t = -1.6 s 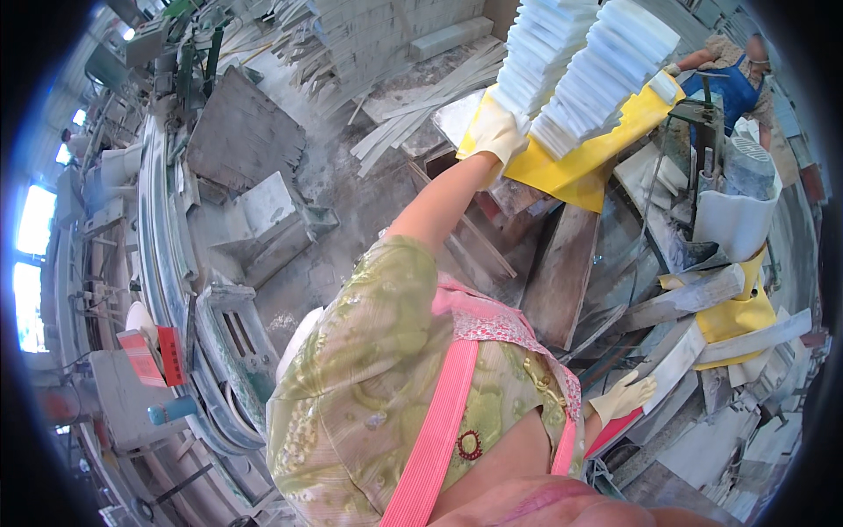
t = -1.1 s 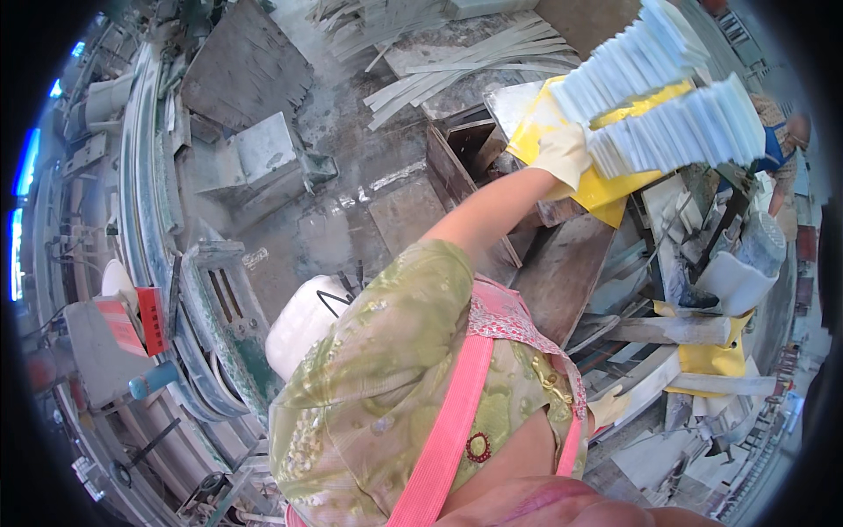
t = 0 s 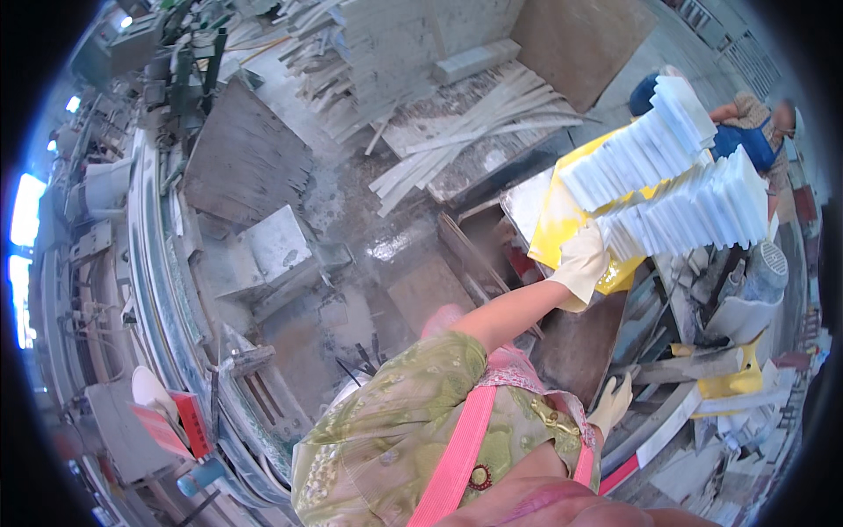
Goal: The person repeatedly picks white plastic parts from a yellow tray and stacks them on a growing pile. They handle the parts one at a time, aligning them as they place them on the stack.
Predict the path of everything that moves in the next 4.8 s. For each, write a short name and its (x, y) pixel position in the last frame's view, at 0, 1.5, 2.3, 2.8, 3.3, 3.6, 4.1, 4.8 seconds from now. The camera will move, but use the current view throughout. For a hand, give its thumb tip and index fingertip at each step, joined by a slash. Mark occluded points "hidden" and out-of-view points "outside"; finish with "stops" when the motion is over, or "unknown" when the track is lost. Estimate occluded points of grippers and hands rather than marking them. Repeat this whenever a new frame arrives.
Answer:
few white marble tiles: (665, 467) (665, 467) (665, 467) (665, 467) (665, 467) (657, 484) (672, 476) (670, 452)
left hand: (596, 248)/(589, 231) (581, 220)/(579, 213) (592, 240)/(577, 224) (584, 235)/(568, 217) (582, 214)/(561, 196) (596, 246)/(580, 226) (592, 235)/(581, 208) (575, 218)/(560, 197)
right hand: (614, 379)/(628, 373) (646, 393)/(659, 393) (646, 427)/(644, 434) (641, 431)/(647, 435) (631, 441)/(642, 439) (602, 466)/(634, 451) (621, 455)/(641, 453) (641, 443)/(661, 431)

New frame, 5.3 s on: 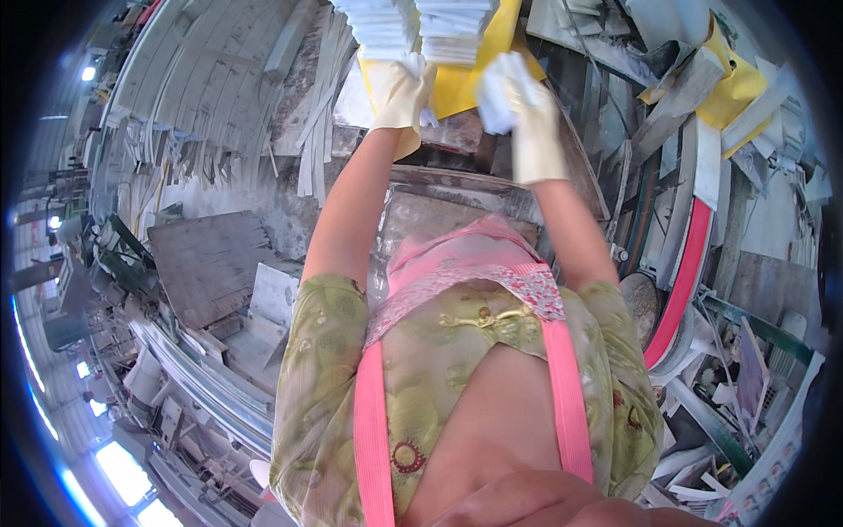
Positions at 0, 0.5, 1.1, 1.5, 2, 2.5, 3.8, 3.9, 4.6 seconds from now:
stack of small white marble tiles: (414, 82) (420, 93) (423, 92) (423, 92) (423, 92) (423, 92) (423, 92) (423, 92) (435, 89)
few white marble tiles: hidden (715, 187) (707, 158) (702, 192) (694, 246) (700, 235) (469, 83) (463, 81) hidden
left hand: (426, 70)/(414, 64) (428, 73)/(403, 63) (401, 79)/(371, 71) (408, 81)/(377, 73) (423, 71)/(393, 70) (416, 71)/(392, 63) (440, 89)/(418, 75) (440, 83)/(416, 73) (447, 98)/(396, 77)
right hand: (513, 77)/(500, 76) (476, 94)/(471, 79) (689, 133)/(702, 131) (678, 154)/(695, 146) (676, 277)/(694, 251) (688, 260)/(703, 243) (472, 81)/(479, 75) (462, 81)/(469, 71) (415, 142)/(434, 106)

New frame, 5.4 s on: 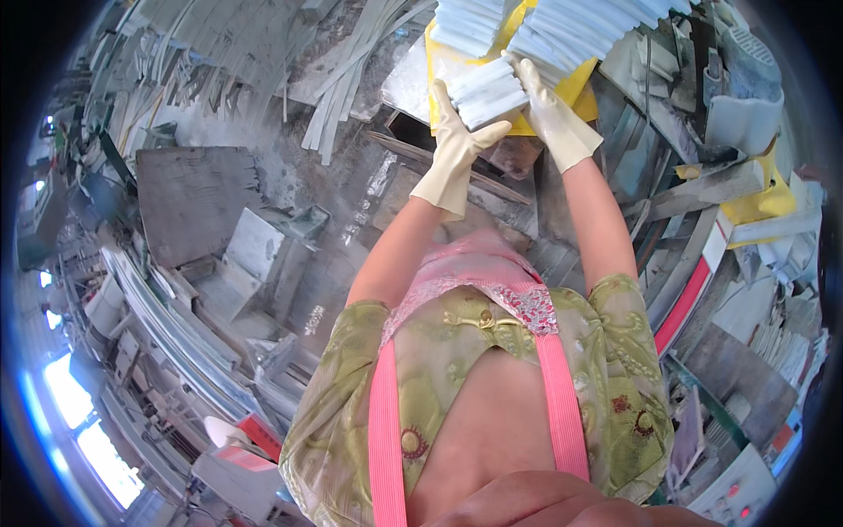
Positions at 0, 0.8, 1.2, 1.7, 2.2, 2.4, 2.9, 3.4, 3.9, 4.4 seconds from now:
stack of small white marble tiles: (483, 94) (475, 95) (473, 95) (476, 108) (383, 77) (321, 56) (317, 49) (324, 83) outside outside
left hand: (511, 129)/(427, 83) (491, 126)/(463, 78) (497, 128)/(433, 75) (379, 182)/(350, 169) (262, 224)/(264, 221) (230, 149)/(236, 144) (203, 27)/(205, 27) outside (174, 4)/(173, 5) (158, 6)/outside
right hand: (523, 62)/(502, 57) (492, 95)/(487, 54) (501, 127)/(457, 62) (501, 121)/(463, 72) (424, 102)/(400, 30) (360, 78)/(339, 16) (330, 72)/(340, 21) (319, 77)/(343, 69) (292, 15)/outside outside

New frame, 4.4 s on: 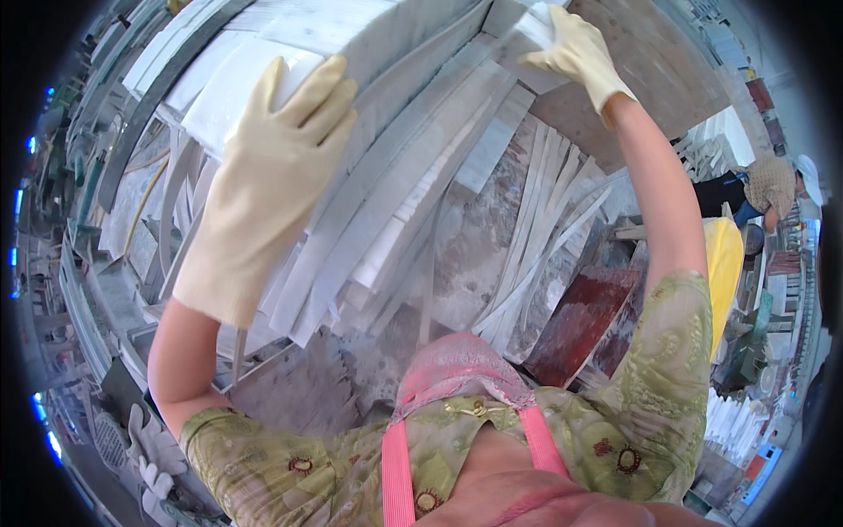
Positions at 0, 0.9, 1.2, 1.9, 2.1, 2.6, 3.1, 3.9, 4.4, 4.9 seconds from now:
stack of small white marble tiles: (540, 29) (507, 4) (505, 11) (507, 10) (507, 27) stops
left hand: (316, 146)/(342, 111) (320, 161)/(339, 123) (319, 158)/(340, 120) (315, 157)/(341, 118) (314, 155)/(338, 115) (314, 158)/(342, 115) (313, 162)/(332, 122) (322, 151)/(333, 126) (313, 157)/(339, 120) (315, 158)/(331, 124)
right hand: (529, 67)/(548, 22) (495, 41)/(509, 2) (486, 38)/(509, 3) (486, 34)/(499, 1) (525, 15)/outside (561, 51)/(564, 61) (576, 46)/(569, 55) (566, 27)/(572, 37) (490, 37)/(537, 40) (508, 26)/(532, 22)

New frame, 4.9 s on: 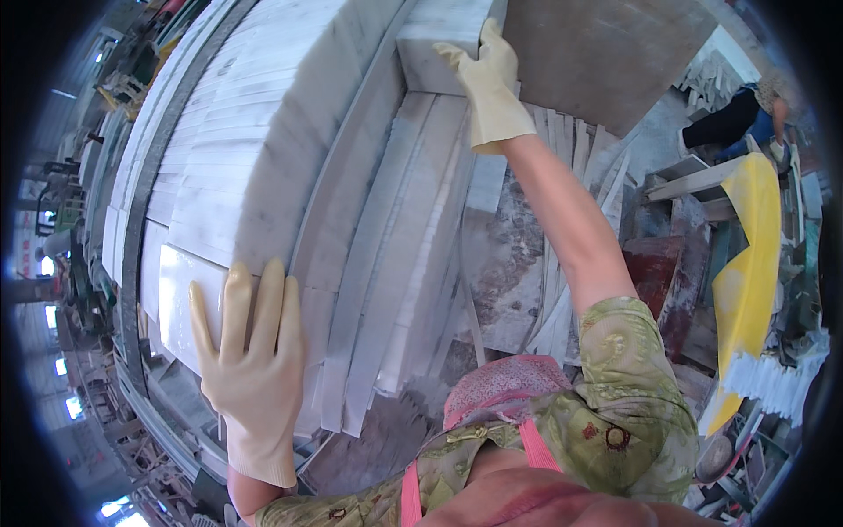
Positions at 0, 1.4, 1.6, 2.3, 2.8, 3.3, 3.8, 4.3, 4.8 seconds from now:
left hand: (286, 325)/(284, 287) (293, 329)/(289, 283) (296, 331)/(289, 277) (295, 329)/(290, 273) (296, 327)/(291, 278) (287, 323)/(285, 266) (283, 331)/(288, 280) (600, 463)/(600, 458) (637, 514)/(641, 510)
right hand: (449, 36)/(475, 18) (462, 20)/outside (434, 42)/outside (571, 31)/(547, 29) (529, 35)/(511, 38) (546, 231)/(549, 204) (599, 391)/(593, 389) (590, 449)/(583, 447) (565, 509)/(558, 504)

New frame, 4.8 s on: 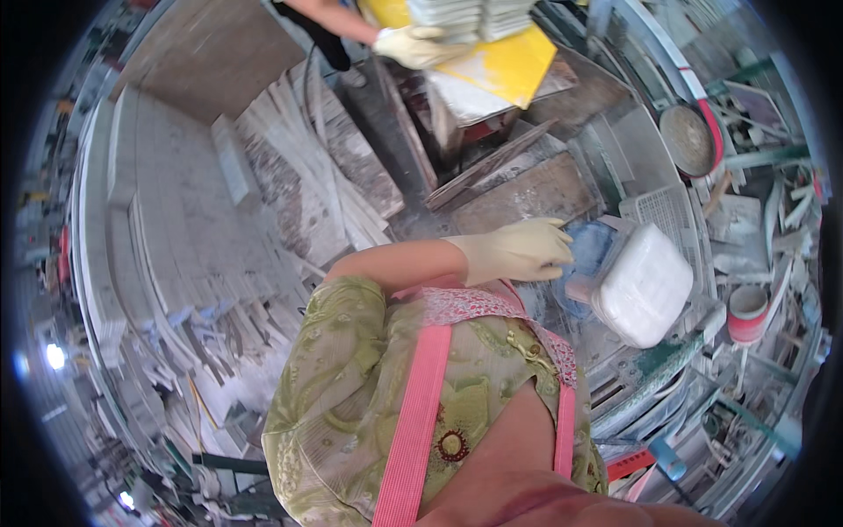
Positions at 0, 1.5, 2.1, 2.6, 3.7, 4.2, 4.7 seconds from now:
few white marble tiles: hidden (688, 97) (679, 72) (668, 61) (617, 36) (588, 37) (600, 45)
left hand: (557, 271)/(566, 262) (736, 217)/(738, 220) (581, 51)/(570, 57) (500, 43)/(471, 59) (441, 15)/(417, 28) outside/(382, 6) outside
right hand: (559, 339)/(549, 341) (687, 115)/(691, 90) (685, 89)/(682, 70) (675, 83)/(671, 59) (618, 42)/(611, 31) (590, 42)/(579, 27) (605, 52)/(595, 41)

